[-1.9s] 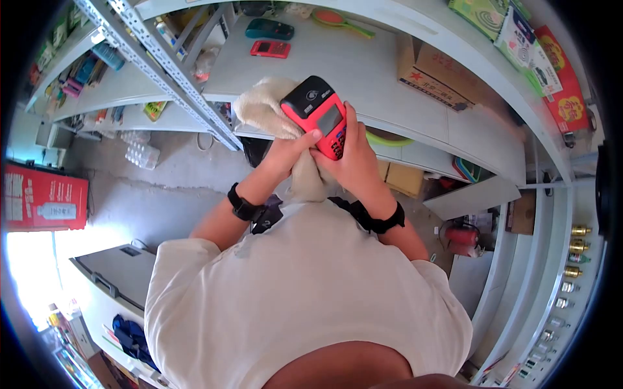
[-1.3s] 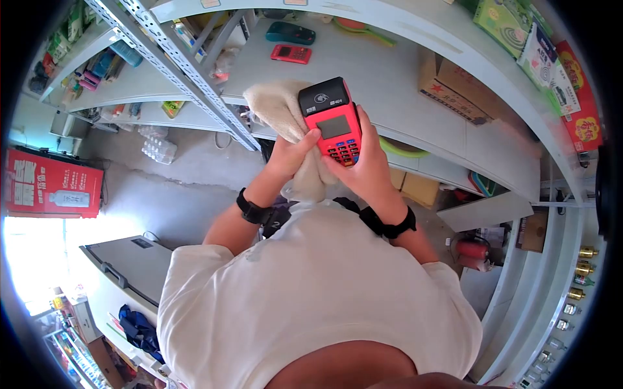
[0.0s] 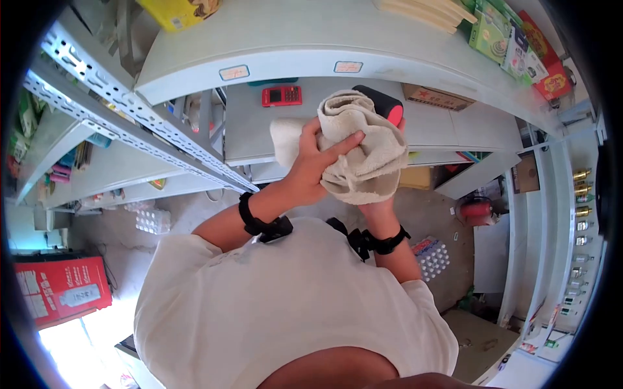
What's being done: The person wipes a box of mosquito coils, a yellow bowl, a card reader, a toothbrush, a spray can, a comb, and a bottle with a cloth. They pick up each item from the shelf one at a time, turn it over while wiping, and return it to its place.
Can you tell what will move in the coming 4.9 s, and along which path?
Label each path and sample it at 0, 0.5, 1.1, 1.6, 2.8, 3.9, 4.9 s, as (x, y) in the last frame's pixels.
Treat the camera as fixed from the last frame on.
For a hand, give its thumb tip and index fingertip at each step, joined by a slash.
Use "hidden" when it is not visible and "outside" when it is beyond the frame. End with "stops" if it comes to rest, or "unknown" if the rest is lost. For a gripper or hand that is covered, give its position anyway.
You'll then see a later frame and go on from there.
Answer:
cream cloth: (355, 151) (351, 130) (380, 150) (398, 159) (329, 140) (304, 150) (277, 182)
red and black card reader: (383, 106) (394, 147) (421, 175) (434, 177) (376, 139) (350, 161) (319, 177)
left hand: (355, 174)/(366, 139) (367, 176)/(368, 144) (406, 179)/(396, 147) (425, 184)/(416, 160) (371, 166)/(353, 129) (330, 161)/(320, 150) (324, 190)/(302, 169)
right hand: (377, 149)/(394, 122) (371, 181)/(404, 142) (400, 205)/(443, 157) (429, 196)/(460, 159) (360, 172)/(404, 120) (381, 166)/(371, 136) (324, 216)/(331, 154)

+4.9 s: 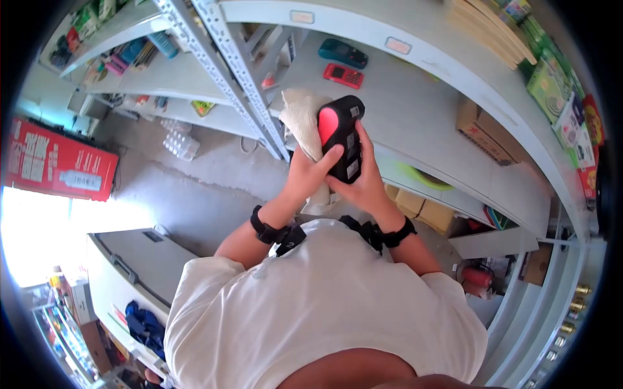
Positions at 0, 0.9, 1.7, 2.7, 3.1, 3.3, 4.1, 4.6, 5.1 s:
cream cloth: (303, 124) (280, 135) (263, 119) (261, 182) (184, 184) (149, 187) (117, 126) (114, 119) (107, 110)
red and black card reader: (342, 137) (335, 117) (335, 95) (329, 96) stops
left hand: (340, 149)/(330, 125) (272, 113)/(275, 109) (256, 103)/(262, 98) (265, 187)/(261, 171) (191, 202)/(191, 181) (151, 200)/(154, 184) (117, 146)/(119, 135) (109, 124)/(113, 116) (103, 115)/(108, 106)
right hand: (330, 176)/(361, 121) (349, 110)/(330, 112) (350, 92)/(350, 94) (279, 213)/(274, 177) (193, 202)/(196, 169) (153, 195)/(159, 168) (126, 115)/(127, 105) (170, 36)/(174, 26) (165, 29)/(167, 22)

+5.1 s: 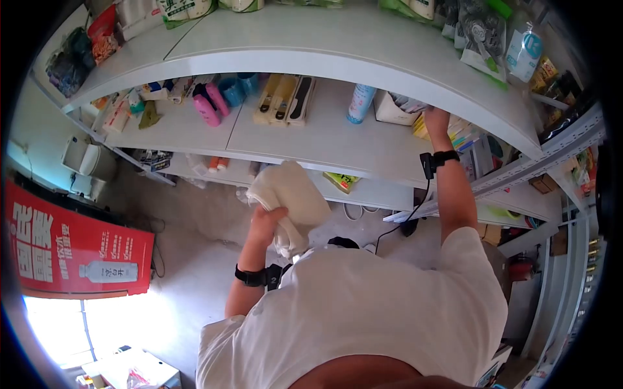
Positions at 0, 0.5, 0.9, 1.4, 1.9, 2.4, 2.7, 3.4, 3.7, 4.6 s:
cream cloth: (292, 201) (321, 198) (417, 203) (437, 197) (392, 222) (404, 230) (411, 215) (448, 244) (442, 250) (439, 197)
packaged pink toothbrush: (413, 105) (425, 140) (412, 206) (432, 215) (396, 200) (400, 188) (425, 205) (462, 224) (452, 211) (457, 217)
left hand: (284, 211)/(283, 192) (316, 205)/(316, 190) (394, 203)/(401, 191) (421, 210)/(425, 196) (380, 203)/(379, 188) (398, 200)/(394, 189) (418, 201)/(413, 189) (459, 227)/(455, 216) (451, 224)/(446, 213) (449, 204)/(447, 194)
right hand: (430, 101)/(431, 92) (467, 149)/(470, 146) (430, 238)/(431, 225) (460, 243)/(458, 233) (423, 232)/(415, 230) (425, 227)/(416, 226) (444, 240)/(436, 240) (470, 260)/(464, 263) (463, 253)/(459, 247) (457, 245)/(464, 219)

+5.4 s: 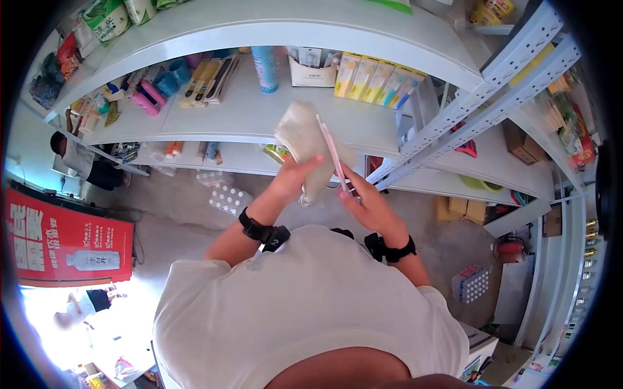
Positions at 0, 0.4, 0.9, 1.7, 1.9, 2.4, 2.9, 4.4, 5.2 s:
cream cloth: (304, 144) (294, 176) (318, 194) (310, 207) (318, 220) (324, 175) (267, 154) (173, 196) (202, 185)
packaged pink toothbrush: (335, 158) (313, 165) (349, 201) (316, 180) (315, 177) (352, 170) (314, 174) (296, 56) (308, 57)
left hand: (319, 155)/(319, 142) (309, 160)/(311, 146) (330, 175)/(330, 160) (324, 185)/(324, 170) (328, 191)/(331, 173) (338, 187)/(341, 169) (282, 156)/(278, 143) (162, 190)/(166, 183) (191, 178)/(194, 171)
right hand: (341, 196)/(341, 164) (330, 186)/(329, 175) (356, 219)/(364, 211) (341, 214)/(336, 180) (337, 208)/(332, 178) (357, 197)/(351, 181) (341, 197)/(330, 189) (325, 54)/(320, 44) (332, 50)/(333, 43)

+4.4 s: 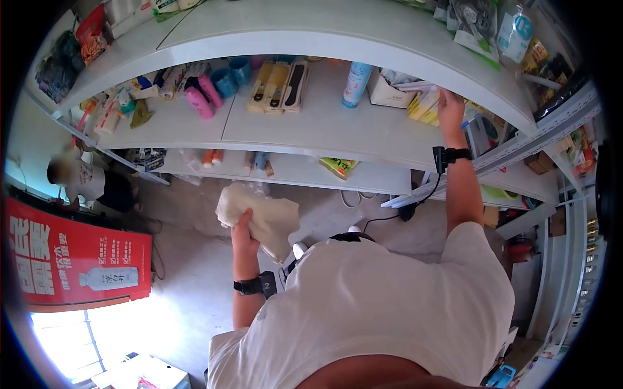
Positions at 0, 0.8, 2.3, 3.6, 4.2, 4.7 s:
cream cloth: (263, 217) (304, 204) (299, 201) (406, 209) (431, 203) (437, 180)
packaged pale blue toothbrush: hidden hidden hidden (394, 214) (414, 200) (422, 181)
left hand: (250, 210)/(250, 201) (295, 197)/(289, 188) (292, 192)/(287, 183) (376, 198)/(387, 190) (414, 188)/(414, 184) (419, 170)/(421, 166)
right hand: (441, 91)/(439, 82) (435, 84)/(436, 77) (403, 91)/(400, 85) (423, 241)/(415, 237) (487, 231)/(491, 228) (429, 228)/(434, 199)

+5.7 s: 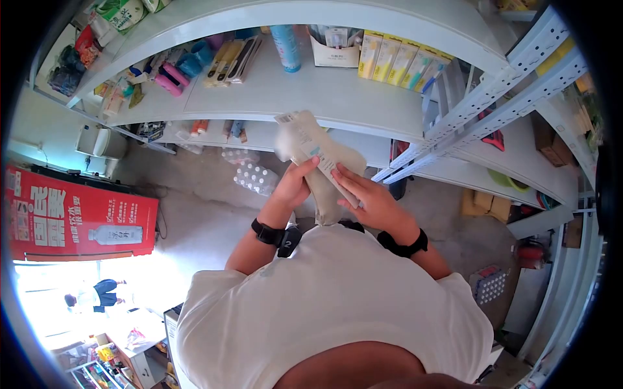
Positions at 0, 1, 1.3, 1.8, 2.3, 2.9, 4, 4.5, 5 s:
cream cloth: (333, 160) (303, 144) (268, 137) (249, 139) (270, 128) (317, 123) (291, 192) (232, 191) (223, 177)
packaged pale blue toothbrush: (316, 156) (288, 146) (259, 144) (236, 140) (252, 128) (304, 132) (311, 173) (291, 105) (310, 39)
left hand: (316, 157)/(323, 146) (299, 162)/(307, 145) (258, 146)/(272, 130) (236, 140)/(249, 130) (264, 144)/(278, 136) (298, 141)/(306, 127) (277, 162)/(286, 158) (220, 179)/(228, 174) (208, 167)/(217, 163)
right hand: (341, 203)/(335, 172) (321, 186)/(307, 160) (296, 179)/(283, 155) (264, 171)/(252, 150) (270, 162)/(263, 142) (327, 174)/(322, 183) (347, 197)/(343, 198) (321, 129)/(324, 123) (337, 50)/(336, 43)

